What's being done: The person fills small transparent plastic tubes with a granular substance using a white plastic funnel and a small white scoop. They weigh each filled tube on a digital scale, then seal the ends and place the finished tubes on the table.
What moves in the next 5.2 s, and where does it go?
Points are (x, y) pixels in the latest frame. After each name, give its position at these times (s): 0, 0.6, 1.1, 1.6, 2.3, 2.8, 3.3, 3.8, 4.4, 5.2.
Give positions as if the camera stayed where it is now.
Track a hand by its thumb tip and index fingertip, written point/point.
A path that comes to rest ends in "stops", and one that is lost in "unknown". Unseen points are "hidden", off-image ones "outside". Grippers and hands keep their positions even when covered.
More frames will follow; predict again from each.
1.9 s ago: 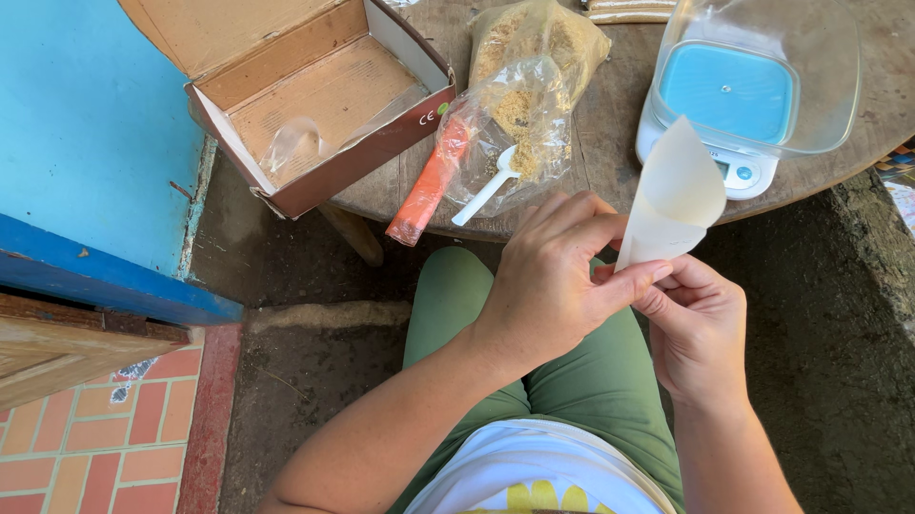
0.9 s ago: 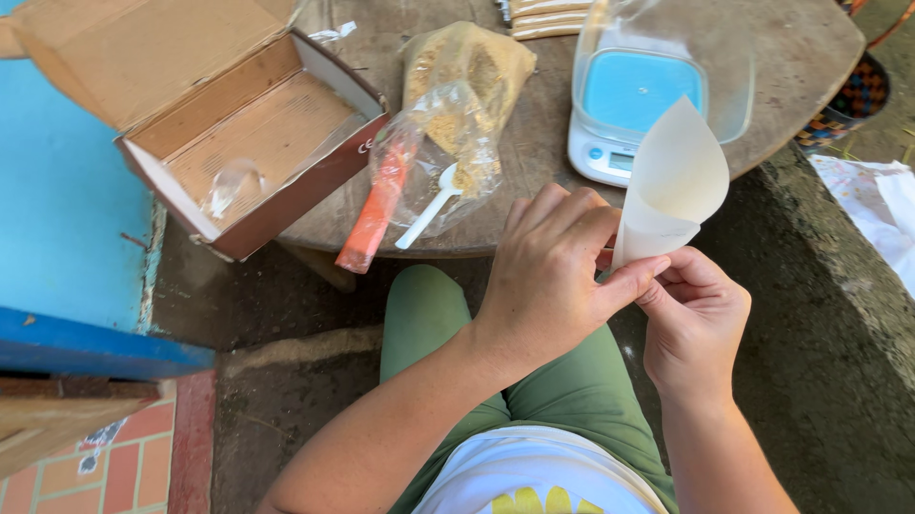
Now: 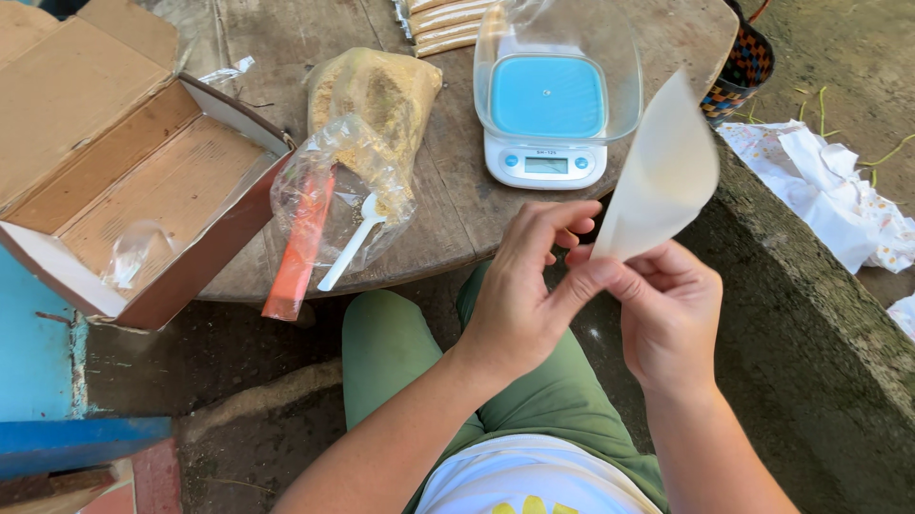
white plastic funnel: (661, 174) (706, 90) (664, 81) (537, 132) (531, 179) (504, 197) (470, 235) (494, 277) (514, 236) (532, 213)
small transparent plastic tube: hidden (579, 241) (514, 268) (482, 294) (490, 325) (483, 320) (494, 339) (504, 370) (506, 336) (509, 335)
small white plastic spoon: (355, 243) (355, 243) (355, 243) (355, 243) (347, 239) (301, 256) (260, 261) (379, 306) (278, 262) (337, 235)
left hand: (615, 273)/(592, 214) (563, 280)/(573, 282) (486, 321)/(488, 325) (372, 301)/(354, 294) (367, 238)/(344, 220) (267, 272)/(274, 255) (182, 277)/(206, 263) (369, 299)/(378, 280) (225, 286)/(246, 261) (375, 258)/(359, 235)
right hand: (610, 267)/(607, 244) (634, 187)/(632, 175) (594, 185)/(591, 181) (508, 242)/(508, 219) (514, 273)/(512, 251) (507, 278)/(505, 258) (505, 299)/(500, 280) (527, 329)/(517, 313) (539, 301)/(532, 283) (542, 294)/(536, 274)

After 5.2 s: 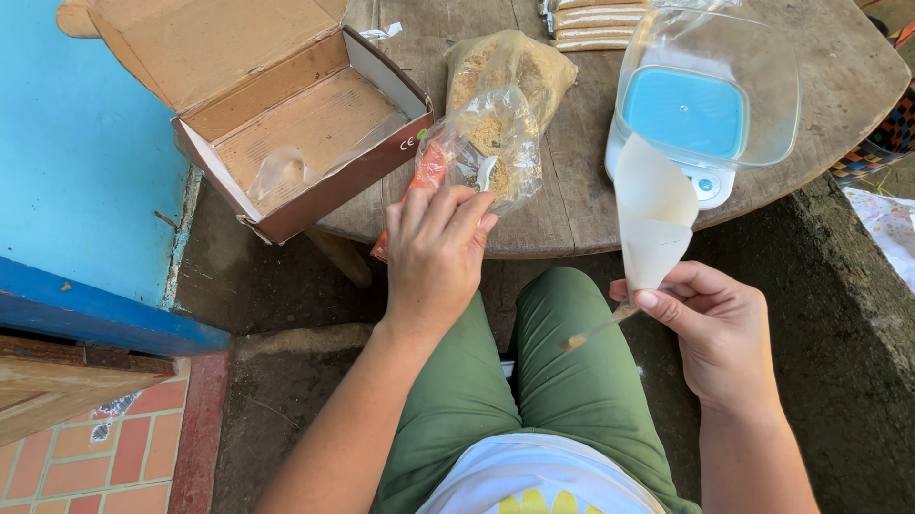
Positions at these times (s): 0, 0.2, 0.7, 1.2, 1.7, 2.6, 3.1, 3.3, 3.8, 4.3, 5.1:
white plastic funnel: (653, 214) (666, 209) (647, 194) (673, 193) (660, 206) (591, 192) (589, 187) (599, 187) (618, 196) (607, 180) (611, 186)
small transparent plastic tube: (598, 327) (597, 322) hidden hidden hidden (548, 336) (548, 345) (550, 342) (552, 337) stops
left hand: (497, 219)/(490, 194) (513, 227)/(494, 188) (649, 278)/(622, 234) (658, 268)/(632, 245) (651, 272)/(625, 232) (601, 262)/(598, 246) (603, 254)/(593, 247) (612, 254)/(605, 240) (625, 266)/(623, 243) (623, 249)/(610, 243) (618, 249)/(587, 253)
right hand: (643, 295)/(640, 275) (646, 293)/(644, 272) (625, 286)/(619, 256) (629, 281)/(628, 257) (617, 285)/(616, 278) (608, 296)/(580, 274) (614, 301)/(579, 297) (614, 300)/(583, 292) (623, 301)/(595, 285) (621, 291)/(590, 280) (606, 289)/(585, 277)

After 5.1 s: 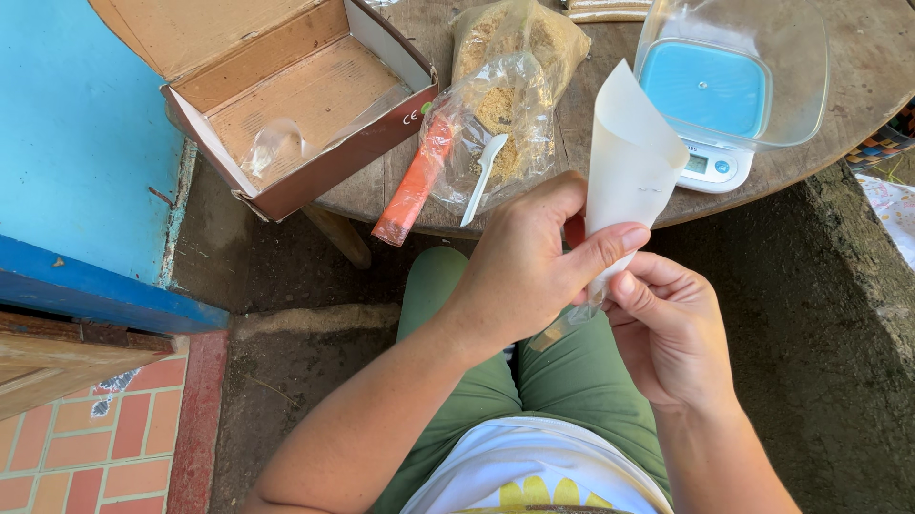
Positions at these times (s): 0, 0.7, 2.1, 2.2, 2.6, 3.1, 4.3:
white plastic funnel: (631, 168) (626, 175) (634, 172) (633, 173) (628, 172) (612, 185) (591, 226)
small transparent plastic tube: (565, 326) (568, 317) (561, 306) (562, 307) (559, 301) (564, 310) (582, 325)
small white plastic spoon: (483, 178) (483, 178) (465, 126) (471, 140) (440, 175) (427, 186) (503, 214)
left hand: (638, 236)/(603, 239) (617, 255)/(593, 231) (497, 154)/(478, 149) (500, 163)/(483, 161) (463, 177)/(435, 193) (422, 176)/(411, 212) (471, 200)/(450, 203)
right hand: (620, 277)/(597, 265) (616, 269)/(612, 255) (614, 254)/(610, 240) (614, 255)/(610, 242) (613, 254)/(610, 241) (608, 261)/(606, 245) (617, 292)/(610, 274)

